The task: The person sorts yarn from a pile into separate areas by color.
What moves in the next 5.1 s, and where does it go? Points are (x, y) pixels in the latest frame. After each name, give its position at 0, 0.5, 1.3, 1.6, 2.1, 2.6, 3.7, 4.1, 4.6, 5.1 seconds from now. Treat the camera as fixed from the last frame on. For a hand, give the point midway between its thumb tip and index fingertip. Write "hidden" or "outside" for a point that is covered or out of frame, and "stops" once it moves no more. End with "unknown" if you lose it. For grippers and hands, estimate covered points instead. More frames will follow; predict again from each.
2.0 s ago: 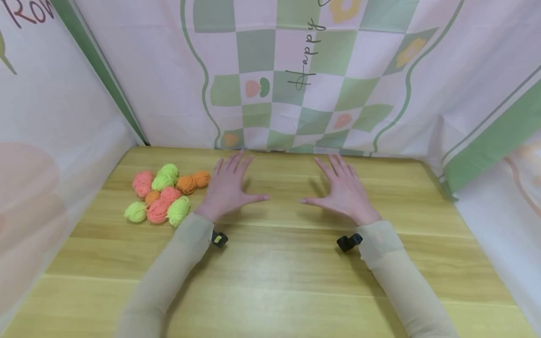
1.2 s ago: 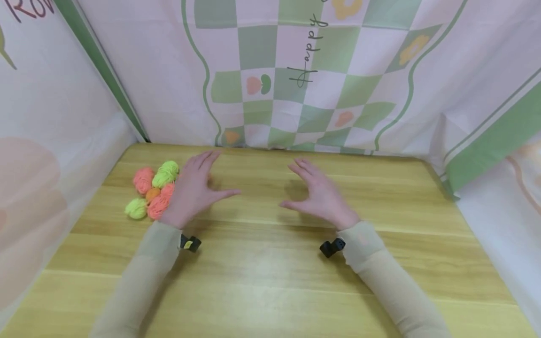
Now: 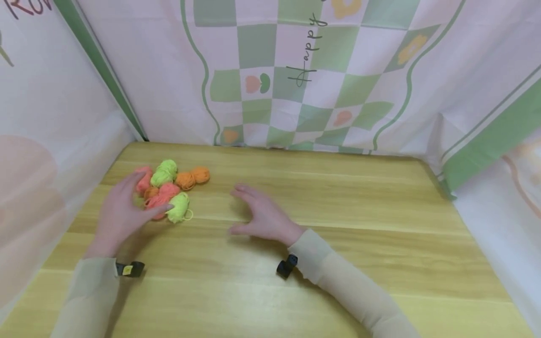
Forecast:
oblong lime-green yarn skein: (178, 207) (178, 207) (178, 207) (176, 209) (176, 212) (190, 206) (199, 197) (215, 193) (240, 185) (265, 178)
left hand: (171, 188) (152, 201) (152, 208) stops
right hand: (242, 211) (227, 217) (195, 218) (187, 213) (181, 214) (197, 206) (210, 198) (227, 194) (252, 187) (277, 180)

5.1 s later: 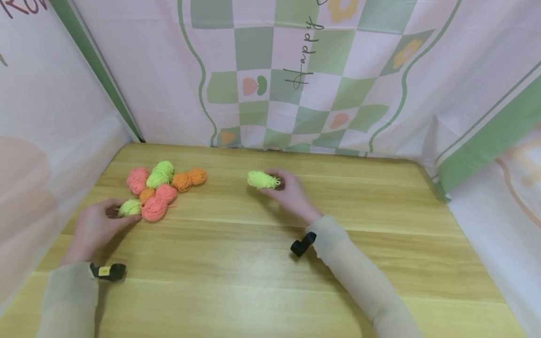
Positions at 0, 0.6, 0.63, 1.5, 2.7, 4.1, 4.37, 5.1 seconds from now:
oblong lime-green yarn skein: (262, 180) (304, 180) (307, 180) (344, 174) stops
small lime-green yarn ball: (130, 207) (130, 207) (130, 207) (130, 208) (126, 194) (228, 186) (251, 187) (302, 188)
left hand: (146, 211) (147, 211) (147, 211) (146, 211) (142, 197) (242, 189) (265, 190) (315, 191)
right hand: (274, 181) (317, 181) (320, 181) (357, 175) (357, 176) (363, 171) stops

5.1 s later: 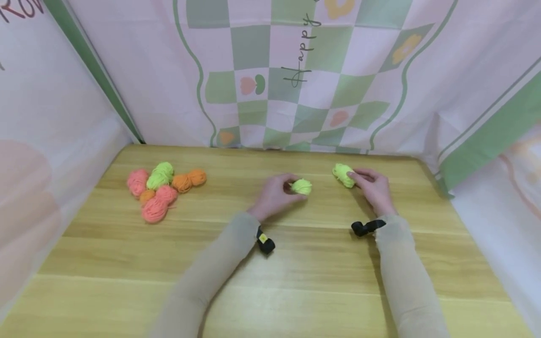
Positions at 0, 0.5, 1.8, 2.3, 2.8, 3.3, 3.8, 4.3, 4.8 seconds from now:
small lime-green yarn ball: (302, 187) (323, 189) (337, 183) stops
left hand: (316, 190) (338, 190) (348, 183) (335, 171) (316, 158) (275, 162) (222, 145) (183, 145) (170, 167)

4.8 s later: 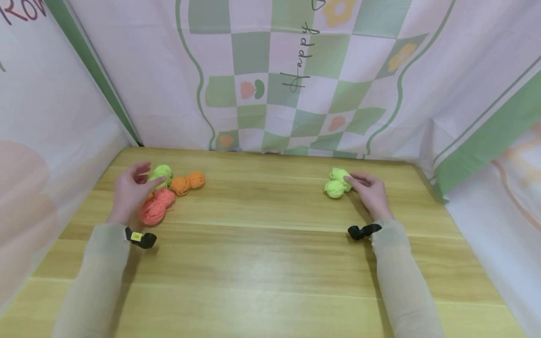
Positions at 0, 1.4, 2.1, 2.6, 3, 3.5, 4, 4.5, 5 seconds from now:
large lime-green yarn skein: (161, 176) (165, 175) (162, 162) (169, 157) (183, 157) (210, 162) (252, 175) (283, 177) (303, 182)
left hand: (169, 170) (175, 178) (172, 162) (179, 158) (193, 158) (220, 163) (262, 175) (292, 177) (313, 182)

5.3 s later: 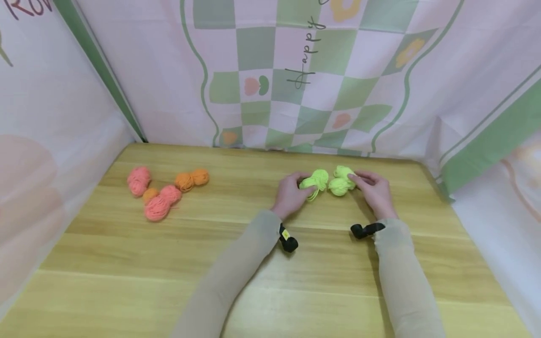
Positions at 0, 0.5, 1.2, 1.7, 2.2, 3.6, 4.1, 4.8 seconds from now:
large lime-green yarn skein: (315, 182) (319, 175) (328, 176) stops
left hand: (325, 181) (328, 172) (338, 173) (325, 161) (299, 156) (196, 157) (172, 163) (163, 179)

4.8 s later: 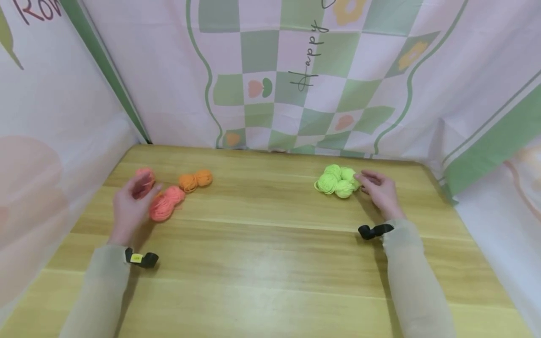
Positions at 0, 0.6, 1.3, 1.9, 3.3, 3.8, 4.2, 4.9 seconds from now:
two-lobed orange yarn skein: (195, 180) (195, 180) (195, 180) (195, 180) (199, 186) (207, 189) (218, 189) (246, 179)
left hand: (168, 180) (166, 192) stops
right hand: (371, 172) (330, 163) (253, 185) (226, 184) (212, 186) (219, 190) (231, 190) (258, 180)

